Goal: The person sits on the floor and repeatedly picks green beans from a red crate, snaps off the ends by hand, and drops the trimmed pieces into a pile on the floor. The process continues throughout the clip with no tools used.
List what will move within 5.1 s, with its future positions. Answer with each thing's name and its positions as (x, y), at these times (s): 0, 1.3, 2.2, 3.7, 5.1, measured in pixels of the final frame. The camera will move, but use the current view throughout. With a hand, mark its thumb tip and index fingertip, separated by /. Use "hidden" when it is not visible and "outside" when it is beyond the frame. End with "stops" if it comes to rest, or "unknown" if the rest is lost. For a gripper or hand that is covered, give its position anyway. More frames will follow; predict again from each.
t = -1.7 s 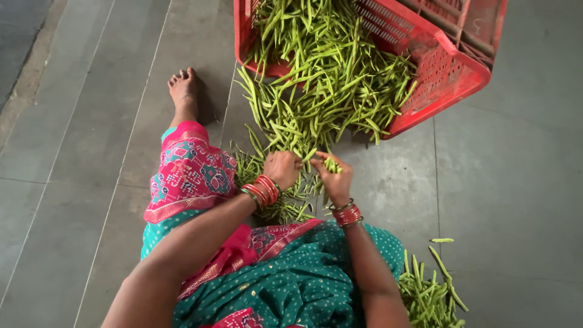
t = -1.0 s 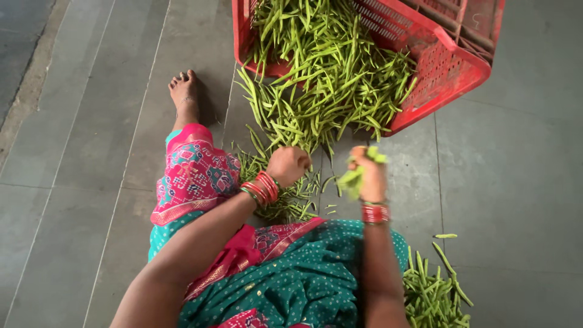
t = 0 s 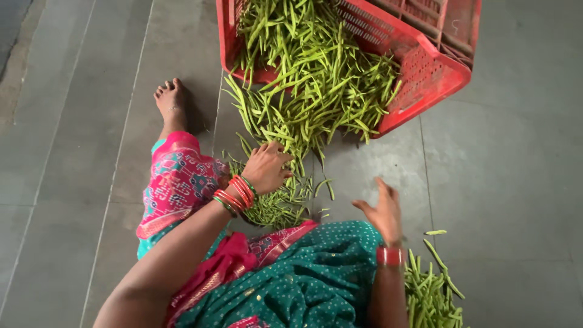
left hand: (290, 175)/(292, 159) (234, 252)/(234, 220) (247, 212)/(249, 194) (267, 189)/(254, 184) (288, 154)/(288, 160)
right hand: (354, 203)/(380, 178) (359, 89)/(378, 70) (353, 107)/(359, 88) (328, 128)/(329, 122) (334, 138)/(338, 132)

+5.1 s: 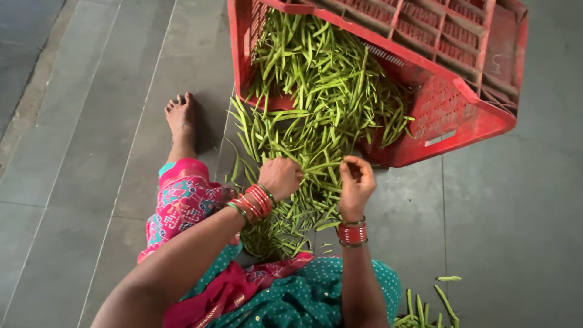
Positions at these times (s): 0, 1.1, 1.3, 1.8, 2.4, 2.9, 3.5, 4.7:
bunch of green beans: (328, 165) (344, 169) (339, 163) (334, 159) (321, 173) (368, 171) (316, 162) (332, 172)
left hand: (296, 176)/(296, 181) (306, 218)/(309, 205) (305, 209)/(306, 196) (311, 174)/(313, 177) (302, 172)/(298, 176) (292, 218)/(299, 210) (280, 181)/(278, 176) (302, 169)/(304, 164)
right hand: (346, 164)/(350, 158) (332, 165)/(338, 167) (328, 163)/(334, 163) (332, 158)/(331, 156) (312, 169)/(312, 168) (387, 155)/(380, 157) (311, 165)/(305, 163) (314, 168)/(311, 169)

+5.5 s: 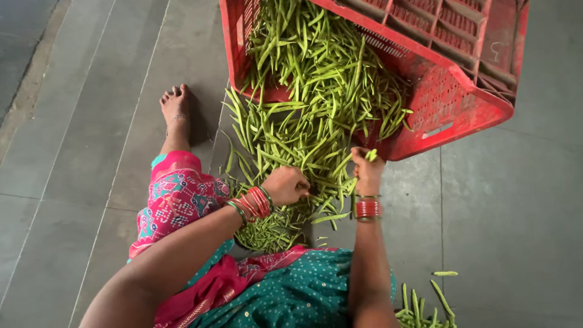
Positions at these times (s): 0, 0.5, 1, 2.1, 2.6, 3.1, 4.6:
bunch of green beans: (366, 159) (358, 172) (313, 173) (352, 165) (334, 174) (311, 178) (312, 183)
left hand: (307, 192)/(306, 189) (311, 180)/(312, 179) (290, 170)/(290, 172) (304, 202)/(305, 199) (293, 172)/(314, 158) (293, 179)/(288, 180) (298, 186)/(296, 183)
right hand: (352, 147)/(354, 147) (372, 147)/(365, 149) (317, 168)/(302, 160) (338, 162)/(346, 157) (320, 181)/(319, 177) (297, 175)/(299, 171) (301, 186)/(305, 182)

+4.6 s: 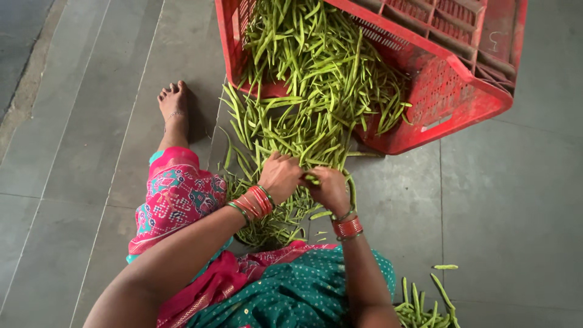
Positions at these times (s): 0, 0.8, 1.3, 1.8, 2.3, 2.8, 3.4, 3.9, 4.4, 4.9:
bunch of green beans: (312, 179) (360, 175) (367, 150) (351, 160) (316, 177) (329, 176) (340, 154) (351, 162) (339, 169) (307, 183)
left hand: (297, 182)/(295, 179) (305, 190)/(309, 183) (305, 187)/(307, 175) (308, 174)/(310, 175) (295, 176)/(291, 176) (302, 165)/(309, 162) (302, 196)/(303, 187) (311, 170)/(312, 166) (285, 168)/(283, 173) (287, 178)/(286, 177)
right hand: (300, 182)/(305, 178) (376, 143)/(371, 153) (350, 143)/(356, 145) (338, 149)/(339, 151) (306, 175)/(305, 166) (331, 161)/(329, 160) (329, 155)/(335, 155) (343, 149)/(338, 147) (337, 163)/(342, 143) (302, 179)/(297, 168)

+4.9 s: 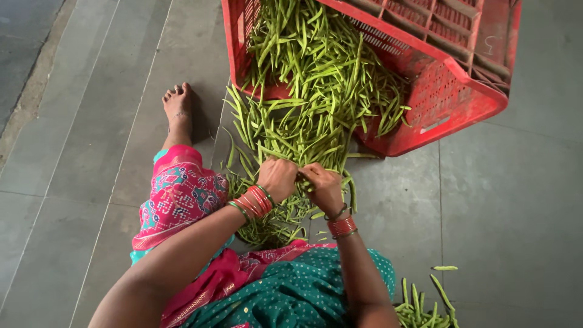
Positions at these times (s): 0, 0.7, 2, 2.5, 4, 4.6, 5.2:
bunch of green beans: (308, 184) (365, 171) (354, 159) (318, 179) (345, 168) (365, 173) (314, 179)
left hand: (288, 179)/(287, 178) (298, 182)/(299, 183) (295, 191)/(291, 184) (290, 180)/(290, 177) (294, 194)/(289, 187) (308, 176)/(313, 179) (297, 175)/(293, 178)
right hand: (302, 181)/(298, 169) (381, 149)/(376, 149) (335, 154)/(343, 151) (305, 181)/(313, 175) (330, 175)/(345, 180) (353, 168)/(351, 162) (305, 176)/(304, 168)

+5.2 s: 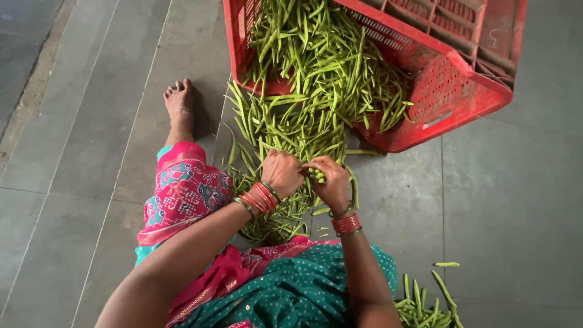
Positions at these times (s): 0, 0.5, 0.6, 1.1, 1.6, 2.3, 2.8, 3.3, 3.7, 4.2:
bunch of green beans: (316, 175) (371, 167) (382, 172) (358, 166) (329, 169) (332, 173) (388, 171) (372, 170) (348, 174) (337, 171)
left hand: (299, 171)/(294, 175) (301, 180)/(303, 181) (297, 189)/(303, 186) (304, 188)/(304, 183) (314, 167)/(311, 160) (304, 169)/(307, 166) (298, 188)/(300, 182) (303, 183)/(304, 176) (303, 173)/(313, 166) (304, 179)/(302, 177)
right hand: (307, 172)/(305, 164) (390, 146)/(385, 145) (395, 146)/(385, 150) (341, 156)/(345, 158) (315, 167)/(307, 171) (310, 171)/(312, 169) (372, 157)/(375, 162) (358, 168)/(366, 169) (334, 181)/(337, 175) (328, 176)/(328, 171)

